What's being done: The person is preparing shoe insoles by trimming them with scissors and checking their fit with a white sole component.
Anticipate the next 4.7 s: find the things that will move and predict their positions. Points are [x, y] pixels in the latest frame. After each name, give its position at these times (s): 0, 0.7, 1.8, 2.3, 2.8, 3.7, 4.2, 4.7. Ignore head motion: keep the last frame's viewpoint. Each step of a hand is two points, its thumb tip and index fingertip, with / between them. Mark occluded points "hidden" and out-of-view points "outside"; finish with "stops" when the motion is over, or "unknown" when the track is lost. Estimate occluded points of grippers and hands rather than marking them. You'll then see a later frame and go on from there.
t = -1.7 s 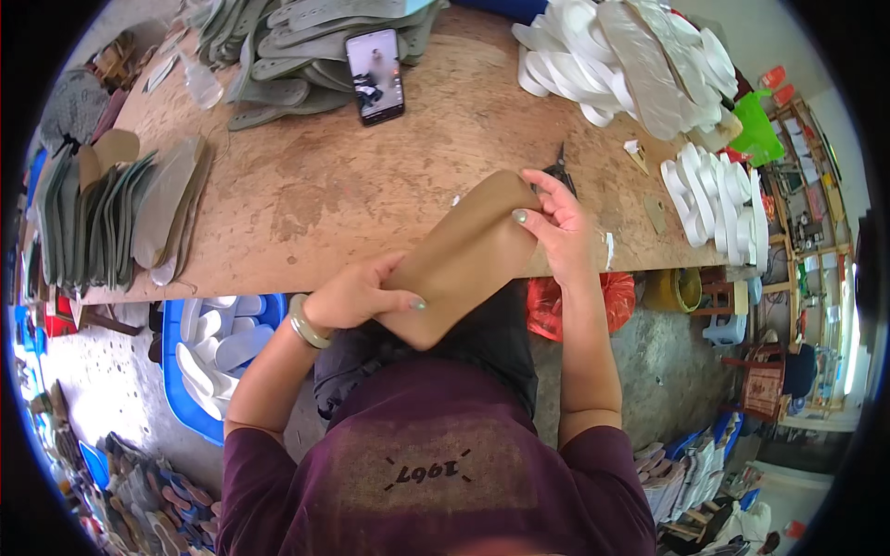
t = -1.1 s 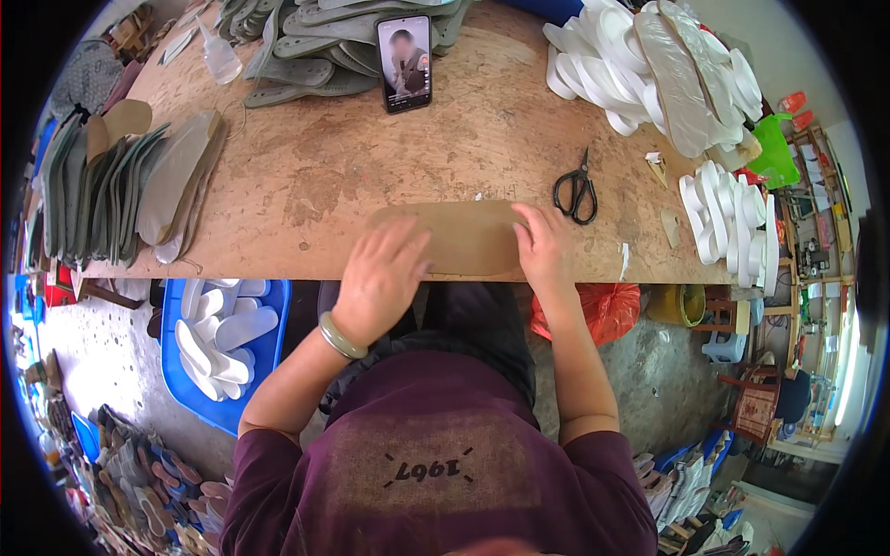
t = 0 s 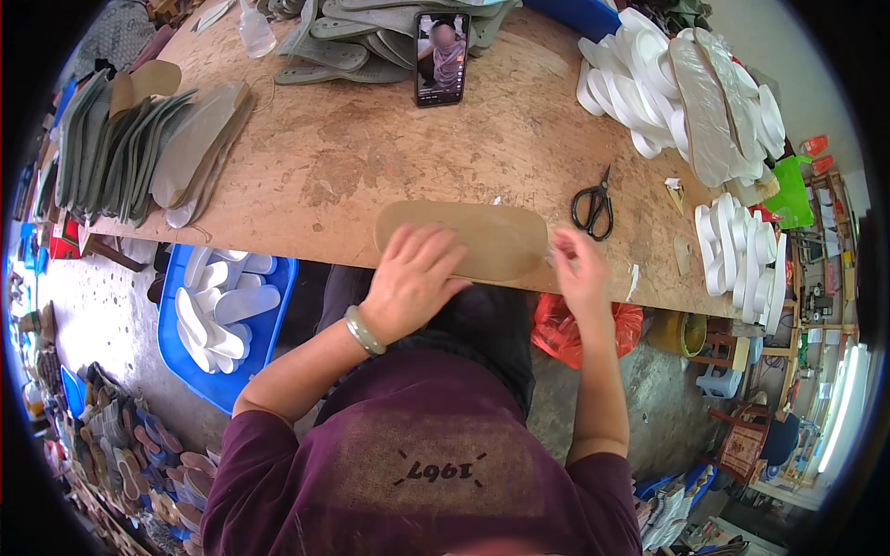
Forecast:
black scissors: [595, 206] [595, 206] [595, 206] [600, 206] [565, 255] [627, 238] [590, 260] [539, 279]
left hand: [459, 284]/[461, 247] [496, 311]/[509, 266] [496, 315]/[512, 269] [495, 312]/[509, 269] [482, 316]/[498, 270] [486, 318]/[503, 269] [476, 318]/[494, 267] [478, 315]/[495, 268]
right hand: [556, 248]/[559, 230] [526, 216]/[528, 201] [577, 192]/[583, 180] [595, 213]/[612, 195] [562, 281]/[562, 252] [627, 252]/[632, 230] [581, 282]/[581, 258] [552, 303]/[549, 278]

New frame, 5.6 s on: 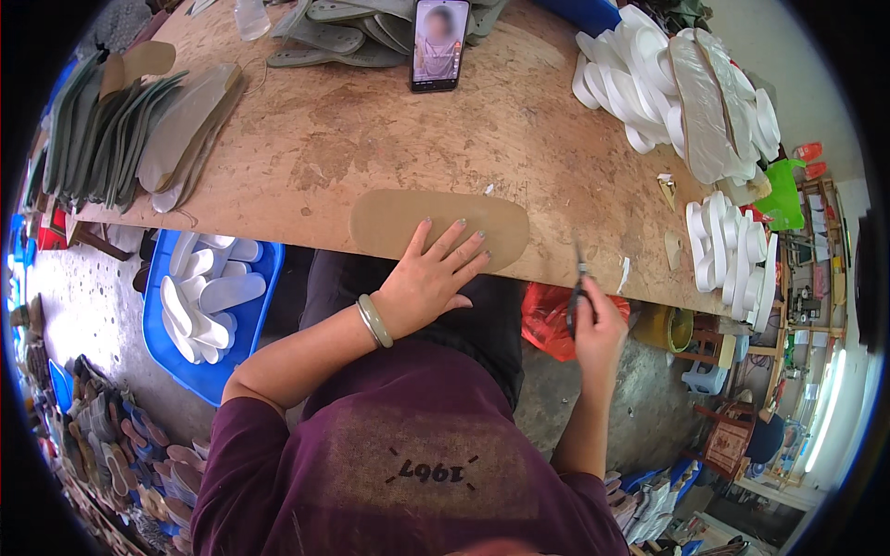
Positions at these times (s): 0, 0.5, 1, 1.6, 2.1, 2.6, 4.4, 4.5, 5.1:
black scissors: [580, 282] [545, 283] [544, 283] [593, 273] [633, 246] [620, 236] [624, 252] stops
bunch of film-backed tan insoles: [188, 128] [188, 128] [188, 128] [188, 128] [188, 128] [197, 113] [274, 115] [280, 117] [210, 120]
layered tan insole sheets: hidden hidden hidden hidden hidden hidden [297, 160] [313, 156] [323, 156]
right hand: [580, 300]/[583, 277] [559, 306]/[559, 282] [563, 306]/[563, 285] [595, 295]/[598, 276] [635, 257]/[636, 240] [606, 246]/[607, 234] [443, 167]/[438, 136] [408, 152]/[405, 128] [399, 130]/[393, 108]

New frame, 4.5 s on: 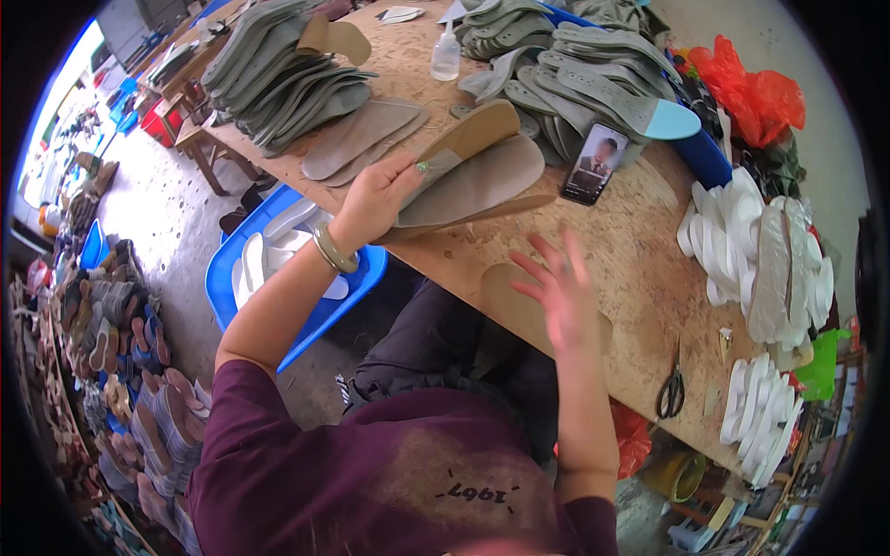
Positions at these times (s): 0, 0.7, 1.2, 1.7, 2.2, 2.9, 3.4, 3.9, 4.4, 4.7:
bunch of film-backed tan insoles: [464, 168] [399, 133] [404, 165] stops
layered tan insole sheets: [480, 214] [474, 215] [522, 237] [549, 268] [539, 366] [538, 338] [553, 328] [531, 340] [547, 340] [553, 345]
left hand: [420, 169]/[420, 176] [367, 134]/[376, 125] [470, 202]/[475, 172] [537, 242]/[538, 236] [531, 333]/[529, 337] [488, 449]/[484, 422] [527, 332]/[539, 319] [523, 339]/[539, 332] [510, 311]/[523, 301] [497, 305]/[512, 293]
right hand: [559, 248]/[552, 225] [543, 223]/[544, 203] [588, 260]/[593, 239] [614, 284]/[621, 261] [598, 398]/[605, 376] [586, 358]/[592, 337] [600, 370]/[609, 360] [580, 405]/[589, 394] [604, 387]/[615, 365] [611, 390]/[620, 371]

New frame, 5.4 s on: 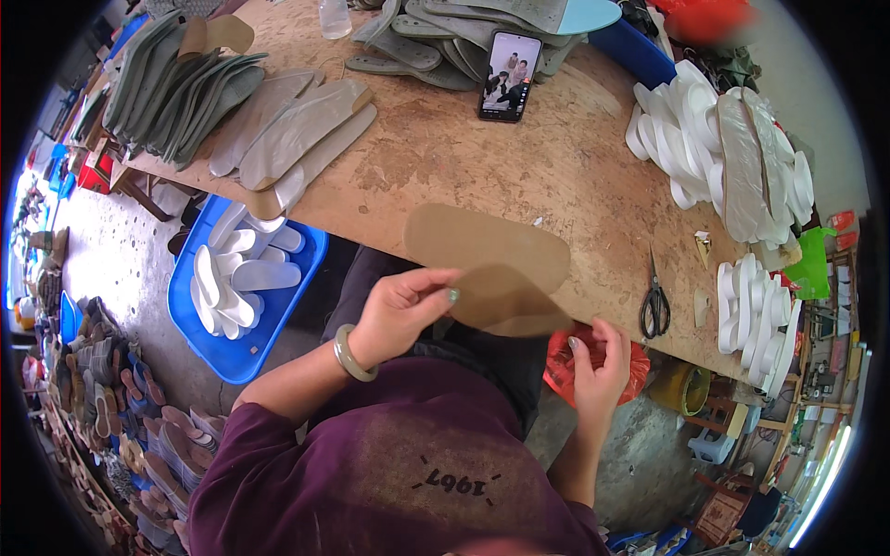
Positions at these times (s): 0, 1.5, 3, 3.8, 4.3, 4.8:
layered tan insole sheets: [508, 300] [504, 297] [498, 319] [494, 306] stops
left hand: [451, 296]/[464, 276] [487, 303]/[499, 286] [488, 325]/[492, 326] [500, 297]/[504, 294] [505, 298]/[505, 297] [496, 294]/[497, 292]
right hand: [581, 335]/[598, 319] [510, 294]/[503, 294] [500, 343]/[504, 328] [527, 297]/[536, 269] [522, 302]/[529, 275] [515, 297]/[522, 268]

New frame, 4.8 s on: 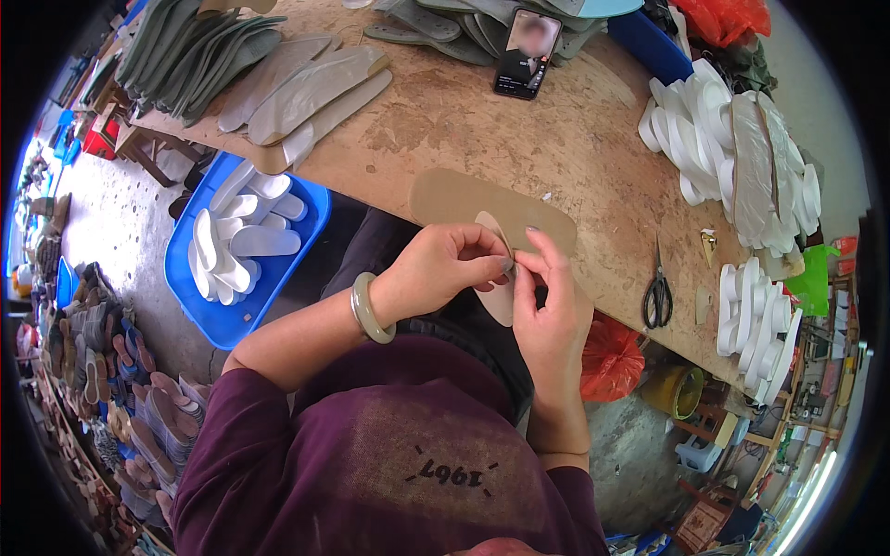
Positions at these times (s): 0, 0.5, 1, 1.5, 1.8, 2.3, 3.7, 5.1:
layered tan insole sheets: [499, 267] [496, 268] [490, 265] [485, 272] [485, 272] [486, 271] [487, 266] [410, 305]
thin tan insole sheet: hidden hidden hidden hidden hidden hidden [595, 250] [498, 201]
left hand: [501, 261]/[502, 261] [496, 259]/[498, 259] [492, 262]/[491, 266] [486, 268]/[487, 268] [488, 271]/[491, 270] [490, 265]/[491, 267] [446, 264]/[480, 254] [415, 320]/[426, 305]
right hand: [520, 266]/[530, 234] [517, 262]/[529, 227] [507, 265]/[514, 231] [507, 266]/[515, 229] [512, 265]/[521, 219] [506, 266]/[521, 210] [627, 257]/[599, 221] [411, 334]/[432, 298]

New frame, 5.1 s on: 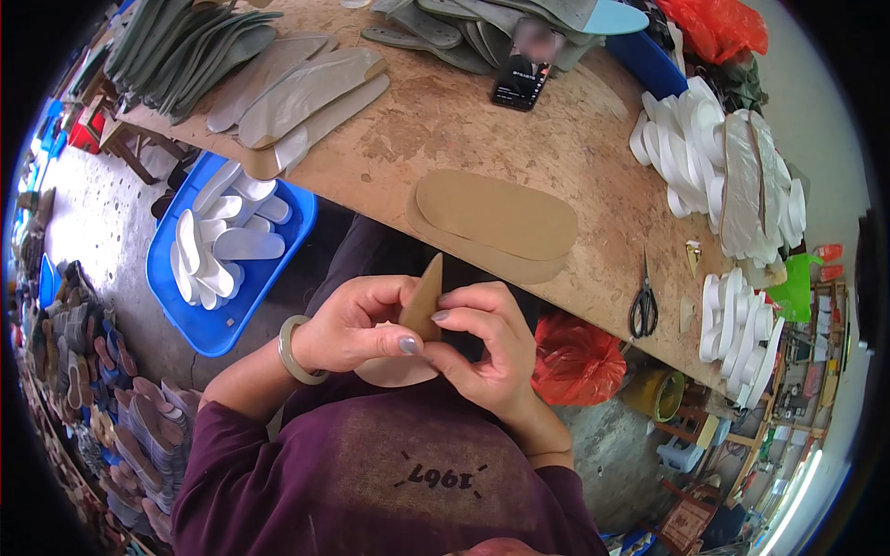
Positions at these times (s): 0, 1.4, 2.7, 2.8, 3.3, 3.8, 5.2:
layered tan insole sheets: [413, 322] [442, 266] [447, 286] [447, 284] [453, 279] [519, 302] [662, 339]
left hand: [419, 338]/[428, 321] [438, 292]/[438, 287] [441, 302]/[443, 295] [446, 296]/[447, 287] [455, 281]/[455, 281] [537, 286]/[517, 285] [482, 267]/[480, 248]
right hand: [413, 350]/[437, 316] [456, 299]/[454, 272] [464, 301]/[465, 288] [469, 294]/[471, 287] [474, 281]/[471, 275] [547, 295]/[546, 289] [656, 366]/[665, 355]

